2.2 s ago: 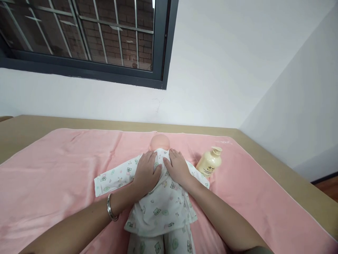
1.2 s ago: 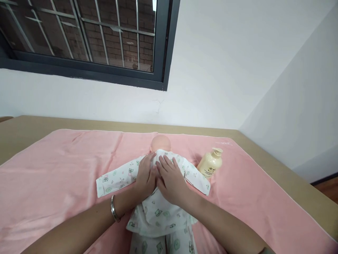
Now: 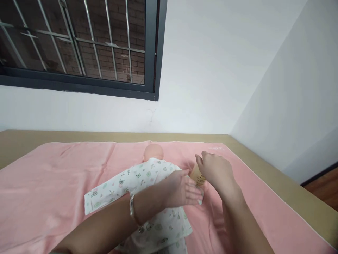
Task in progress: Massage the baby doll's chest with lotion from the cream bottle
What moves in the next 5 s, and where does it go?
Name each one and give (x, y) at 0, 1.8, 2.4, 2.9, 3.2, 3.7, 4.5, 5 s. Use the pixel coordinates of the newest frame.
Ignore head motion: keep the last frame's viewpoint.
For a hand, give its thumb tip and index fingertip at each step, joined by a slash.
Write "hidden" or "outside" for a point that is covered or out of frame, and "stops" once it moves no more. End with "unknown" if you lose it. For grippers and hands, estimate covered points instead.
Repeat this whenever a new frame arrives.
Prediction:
left hand: (189, 168)/(199, 182) (167, 184)/(181, 180) (142, 156)/(146, 151) (138, 159)/(144, 156) (138, 159)/(143, 156) (144, 163)/(141, 156) (150, 168)/(151, 165) (151, 169)/(151, 169)
right hand: (200, 155)/(203, 162) (157, 199)/(159, 168) (155, 176)/(148, 166) (154, 174)/(152, 162) (152, 179)/(146, 169) (157, 171)/(156, 163) (158, 170)/(159, 163) (158, 169)/(159, 163)

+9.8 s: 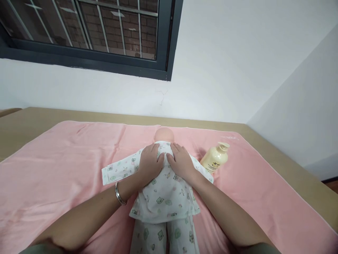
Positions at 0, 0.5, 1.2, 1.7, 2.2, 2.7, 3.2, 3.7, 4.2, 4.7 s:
right hand: (168, 152)/(169, 144) (167, 159)/(166, 151) (167, 154)/(168, 144) (167, 154)/(168, 144) (168, 155)/(168, 144) (162, 165)/(163, 151) (165, 158)/(164, 147) (165, 155)/(164, 147) stops

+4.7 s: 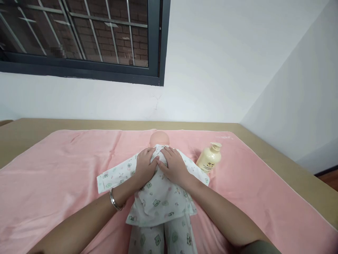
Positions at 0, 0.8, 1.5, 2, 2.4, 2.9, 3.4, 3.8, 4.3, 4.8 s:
right hand: (158, 159)/(159, 151) (161, 156)/(161, 151) (164, 156)/(165, 150) (166, 158)/(164, 150) (167, 156)/(165, 152) (167, 157)/(165, 154) (165, 160)/(164, 154) (164, 158)/(163, 152) (163, 157)/(163, 153) (163, 156)/(164, 156)

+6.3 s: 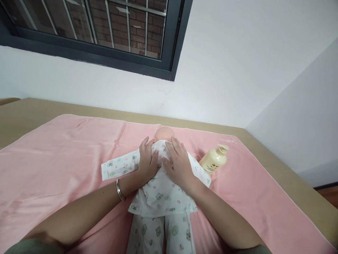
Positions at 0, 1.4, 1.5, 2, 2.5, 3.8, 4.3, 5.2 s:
left hand: (155, 150)/(154, 139) (209, 141)/(213, 142) (208, 142)/(213, 145) unknown
right hand: (163, 158)/(163, 144) (233, 155)/(221, 154) (234, 153)/(224, 154) (156, 179)/(163, 147) (166, 165)/(174, 141) (160, 168)/(152, 155) (165, 160)/(158, 156) (169, 156)/(164, 154)

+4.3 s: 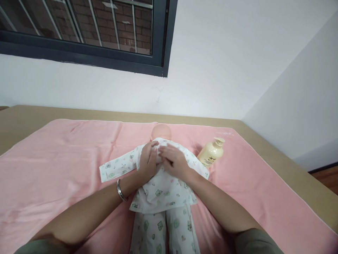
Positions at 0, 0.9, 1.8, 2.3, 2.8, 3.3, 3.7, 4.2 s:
left hand: (154, 148)/(158, 143) (155, 149)/(156, 141) (160, 150)/(158, 149) (160, 151)/(160, 148) stops
right hand: (162, 158)/(155, 154) (167, 154)/(162, 152) (166, 155)/(167, 146) (166, 152)/(167, 145) (167, 151)/(168, 142) stops

